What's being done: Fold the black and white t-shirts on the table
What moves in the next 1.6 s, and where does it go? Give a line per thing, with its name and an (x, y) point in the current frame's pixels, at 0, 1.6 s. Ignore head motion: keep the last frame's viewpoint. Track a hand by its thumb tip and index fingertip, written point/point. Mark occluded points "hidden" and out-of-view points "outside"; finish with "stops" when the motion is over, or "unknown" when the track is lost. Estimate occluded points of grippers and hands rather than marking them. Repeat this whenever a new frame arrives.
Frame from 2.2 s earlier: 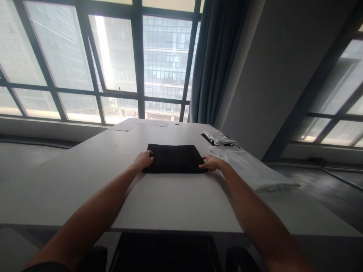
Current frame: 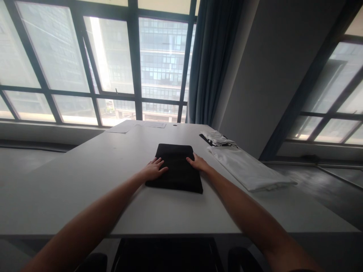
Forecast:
plain black t-shirt: (176, 167) (234, 155)
right hand: (187, 158)/(193, 155) (252, 163)/(260, 164)

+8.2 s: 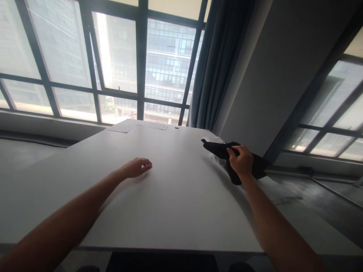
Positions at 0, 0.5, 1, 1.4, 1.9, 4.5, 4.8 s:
plain black t-shirt: (235, 159) (185, 168) (180, 180) (185, 174) (147, 166) (110, 164) (107, 164)
large white t-shirt: (269, 193) (269, 193) (269, 193) (269, 193) (269, 193) (253, 176) (240, 179)
left hand: (153, 166)/(152, 167) (156, 165)/(151, 153) unknown
right hand: (226, 152)/(227, 152) (203, 161)/(207, 152) (190, 177)/(184, 170) (222, 156)/(221, 154) (197, 171)/(197, 171) (230, 162)/(231, 162) (215, 161)/(214, 162)

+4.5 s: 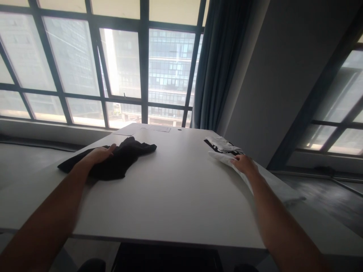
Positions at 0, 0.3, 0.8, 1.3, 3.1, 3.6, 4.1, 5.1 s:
plain black t-shirt: (111, 159) (109, 160) (102, 159) (56, 159) stops
large white t-shirt: (252, 172) (236, 174) (212, 182) (214, 178) hidden hidden (97, 157) (97, 157)
small off-white t-shirt: (222, 144) (222, 144) (222, 144) (222, 144) (222, 144) (222, 144) (222, 144) (199, 146)
left hand: (115, 144)/(110, 154) (124, 159)/(119, 149) (120, 154)/(108, 155) unknown
right hand: (231, 160)/(233, 160) (214, 159)/(214, 160) (215, 170)/(218, 168) (200, 160)/(196, 158) (220, 150)/(218, 150) (210, 162)/(209, 164) (219, 155)/(220, 150) (195, 122)/(196, 127)

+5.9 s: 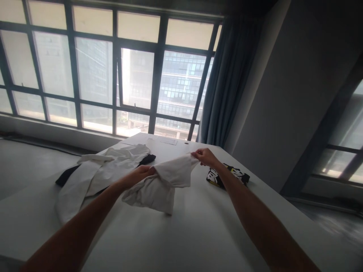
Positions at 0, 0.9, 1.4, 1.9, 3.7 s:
small off-white t-shirt: (162, 184) (168, 187) (158, 205) (139, 202) (137, 156)
left hand: (158, 168)/(160, 177) (158, 167)/(156, 177) (155, 166)/(151, 175) (121, 141)/(126, 142) (129, 181)/(127, 167)
right hand: (189, 153)/(195, 156) (182, 157)/(182, 165) (180, 155)/(177, 158) (129, 164)/(131, 162) (222, 171)/(224, 177)

